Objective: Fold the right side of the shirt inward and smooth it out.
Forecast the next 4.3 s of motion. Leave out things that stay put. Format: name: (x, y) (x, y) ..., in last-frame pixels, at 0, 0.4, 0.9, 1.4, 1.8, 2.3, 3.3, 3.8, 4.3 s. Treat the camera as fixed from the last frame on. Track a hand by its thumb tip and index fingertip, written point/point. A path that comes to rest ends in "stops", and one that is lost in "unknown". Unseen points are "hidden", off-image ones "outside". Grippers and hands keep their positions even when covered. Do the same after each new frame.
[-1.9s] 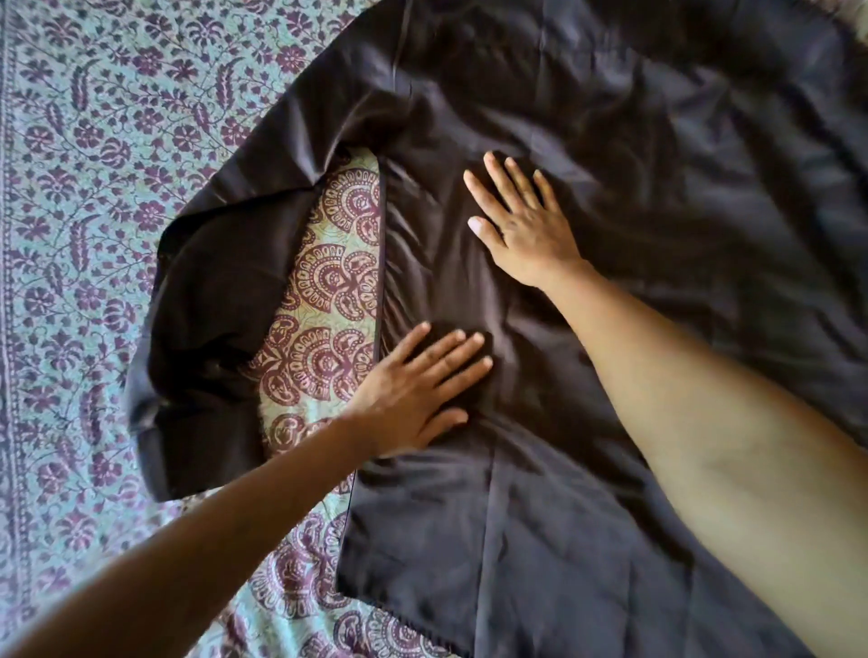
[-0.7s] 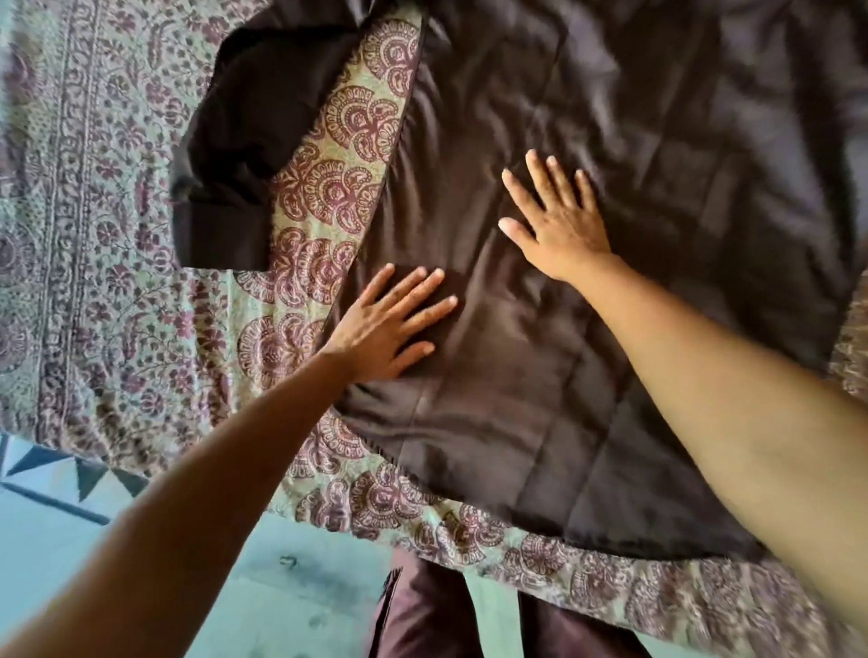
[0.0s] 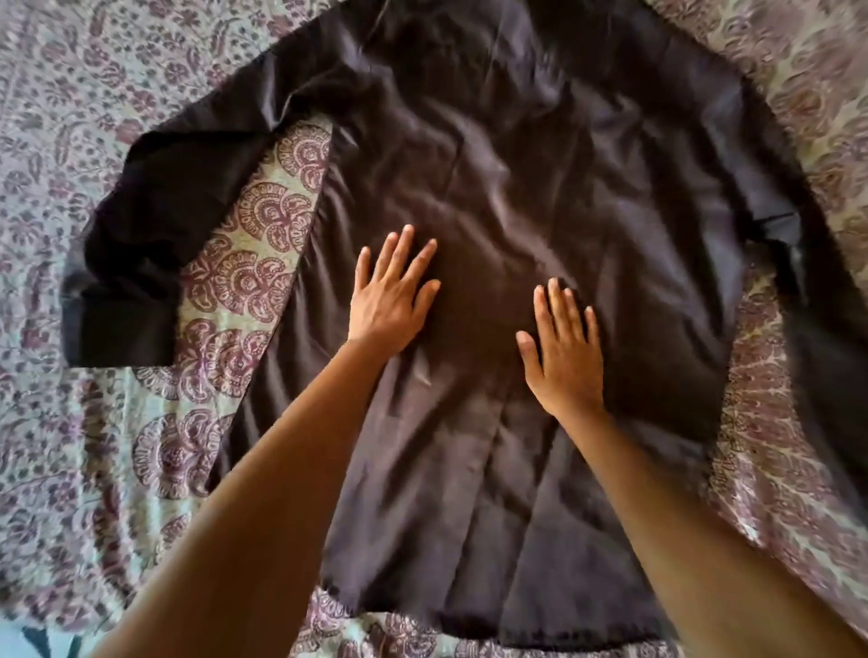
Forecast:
dark brown long-sleeved shirt: (515, 271) (514, 285) (512, 266) (515, 248) (500, 237) (510, 216) (520, 191) (512, 200) (509, 216)
left hand: (434, 286)/(428, 247) (468, 223)/(461, 197) (468, 172)/(458, 136) (470, 128)/(458, 127) (486, 17)/outside outside outside outside (543, 130)/(561, 108)
right hand: (520, 334)/(538, 296) (543, 263)/(568, 228) (651, 162)/(691, 157) (557, 104)/(554, 83) (599, 56)/(616, 26) (609, 38)/(614, 8) outside outside (593, 62)/(588, 24)

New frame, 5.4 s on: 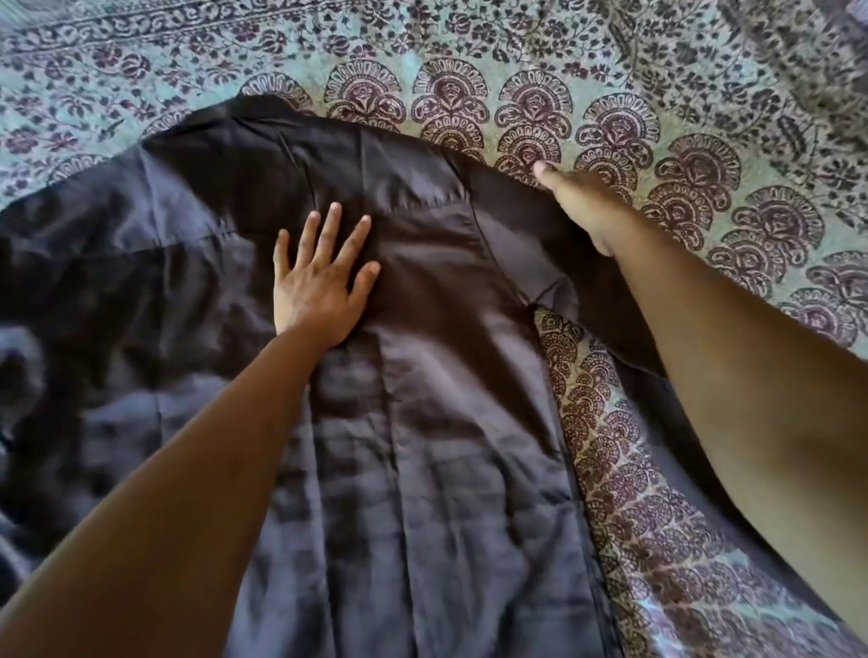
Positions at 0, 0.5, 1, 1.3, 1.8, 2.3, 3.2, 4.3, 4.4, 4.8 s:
dark brown long-sleeved shirt: (285, 421) (283, 419) (280, 417) (276, 415) (282, 420) (292, 462) (296, 470) (289, 509) (287, 525) (283, 538)
left hand: (370, 263)/(362, 216) (372, 265)/(362, 217) (372, 264)/(362, 216) (372, 264)/(362, 217) (371, 264)/(363, 218) outside/(546, 597) outside/(495, 623) outside outside outside

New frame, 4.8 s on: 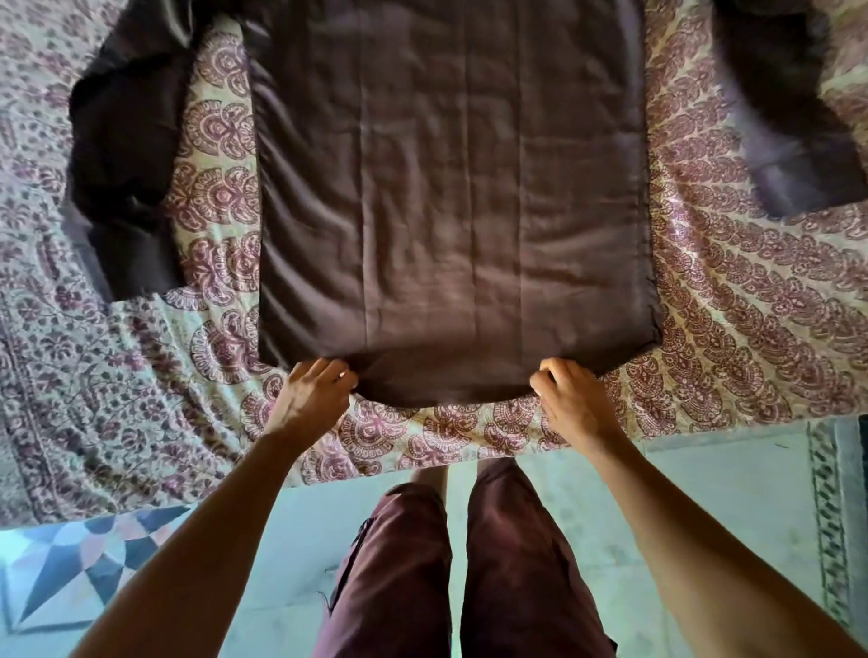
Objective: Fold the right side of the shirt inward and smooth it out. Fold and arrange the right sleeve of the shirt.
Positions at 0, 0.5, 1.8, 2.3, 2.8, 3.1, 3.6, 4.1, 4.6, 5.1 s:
dark brown long-sleeved shirt: (448, 109) (445, 109) (446, 113) (455, 118) (436, 144) (436, 144) (436, 144) (445, 98) (529, 18) (483, 53)
left hand: (340, 395)/(347, 392) (334, 404)/(343, 396) (286, 235)/(250, 208) (296, 179)/(267, 141) (369, 181)/(346, 145) (559, 108)/(539, 79) (851, 17)/outside (763, 74)/(749, 60) (756, 28)/(742, 20) (715, 33)/(719, 1)
right hand: (551, 404)/(545, 391) (551, 407)/(545, 405) (473, 305)/(492, 272) (451, 230)/(478, 191) (507, 175)/(524, 152) (731, 116)/(732, 93) outside (842, 146)/(839, 135) outside outside

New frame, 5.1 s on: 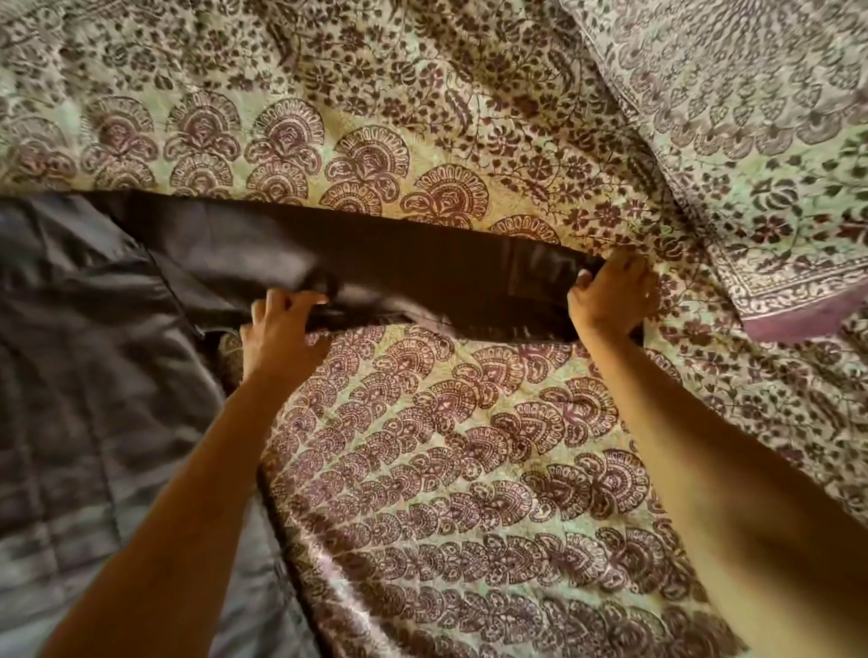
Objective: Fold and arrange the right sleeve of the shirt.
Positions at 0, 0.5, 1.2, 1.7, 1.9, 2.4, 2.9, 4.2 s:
dark brown long-sleeved shirt: (95, 421) (98, 419) (21, 464) (46, 474) (53, 471) (78, 394) (140, 391) (73, 538)
left hand: (320, 341)/(316, 302) (335, 328)/(336, 317) (214, 251)/(182, 222) (211, 270)/(179, 237) (210, 271)/(181, 239) (221, 263)/(183, 232) (411, 242)/(387, 202) (388, 459)/(349, 389)
right hand: (590, 276)/(625, 255) (614, 221)/(641, 184) (487, 237)/(520, 203) (233, 274)/(247, 232) (264, 267)/(276, 224) (430, 242)/(450, 201) (524, 239)/(542, 202) (492, 430)/(500, 359)

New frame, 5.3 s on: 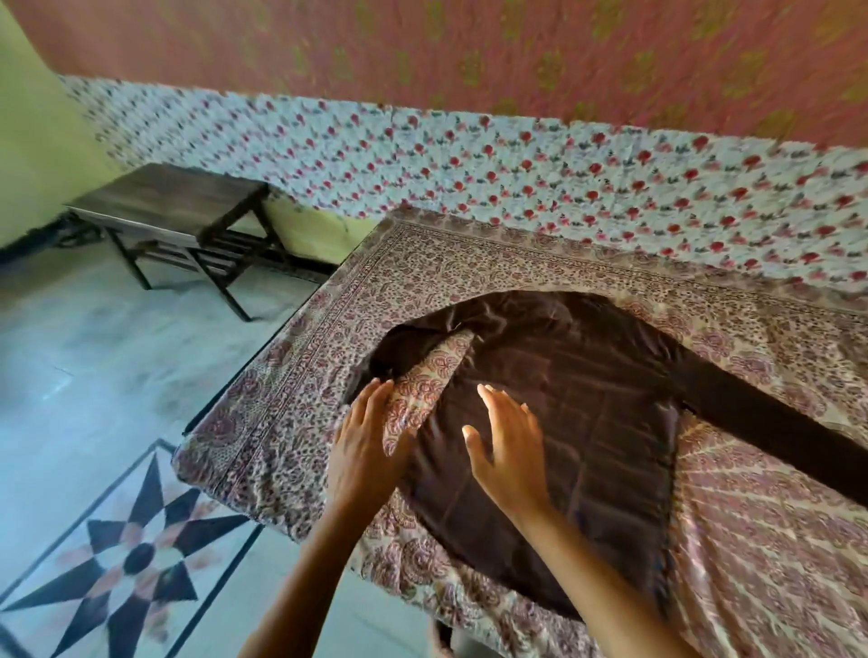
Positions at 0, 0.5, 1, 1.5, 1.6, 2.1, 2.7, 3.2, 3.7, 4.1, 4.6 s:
dark brown long-sleeved shirt: (556, 434) (556, 434) (556, 434) (550, 416) (554, 420) (544, 402) (537, 391) (538, 375) (528, 372) (535, 379) (593, 447)
left hand: (414, 426)/(387, 382) (360, 350)/(347, 320) (329, 350)/(329, 335) (360, 380)/(359, 369) (359, 378)/(361, 371) (329, 367)/(340, 361) (334, 316)/(331, 314) (334, 286)/(326, 273) (319, 281)/(327, 275) (328, 295)/(330, 282) (439, 309)/(444, 297)
right hand: (469, 424)/(480, 390) (405, 347)/(415, 325) (377, 347)/(385, 333) (372, 372)/(388, 369) (376, 367)/(390, 370) (393, 321)/(401, 341) (415, 308)/(413, 320) (425, 305)/(436, 316) (419, 311)/(426, 321) (419, 308)/(417, 321) (463, 327)/(488, 320)

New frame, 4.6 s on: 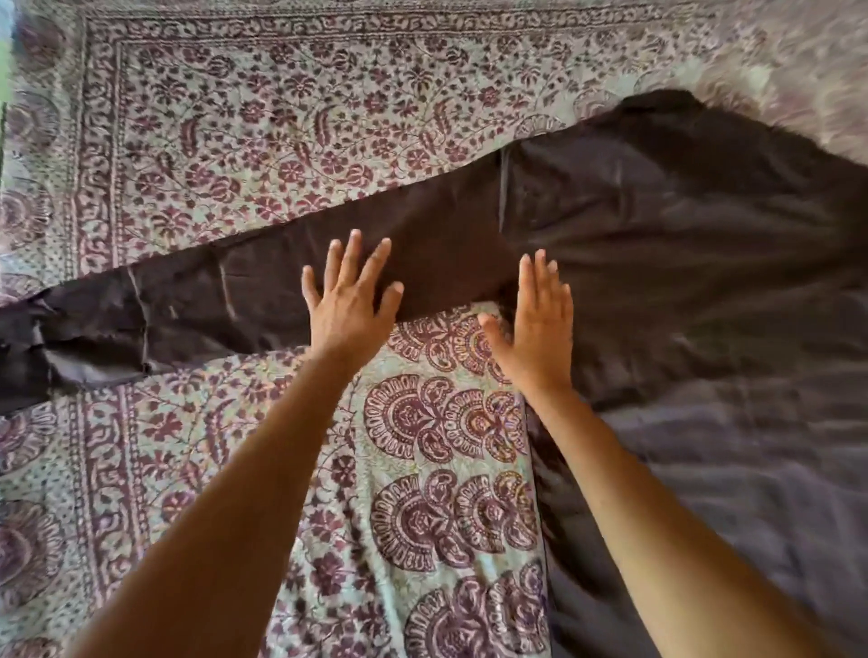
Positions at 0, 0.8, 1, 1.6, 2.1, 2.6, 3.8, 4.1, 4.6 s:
dark brown long-sleeved shirt: (719, 380) (679, 335) (680, 333) (647, 322) (605, 304) (502, 288) (507, 301) (670, 343) (670, 343)
left hand: (394, 283)/(384, 240) (472, 217)/(463, 179) (415, 217)/(397, 176) (380, 257)/(359, 217) (201, 280)/(164, 243) (108, 311)/(74, 274) (107, 326)/(64, 290) (132, 340)/(83, 293) outside/(386, 518)
right hand: (485, 311)/(526, 261) (497, 218)/(515, 182) (495, 220)/(513, 182) (426, 256)/(441, 216) (361, 262)/(387, 214) (276, 290)/(295, 247) (274, 289)/(289, 244) (276, 274)/(297, 242) outside/(657, 569)

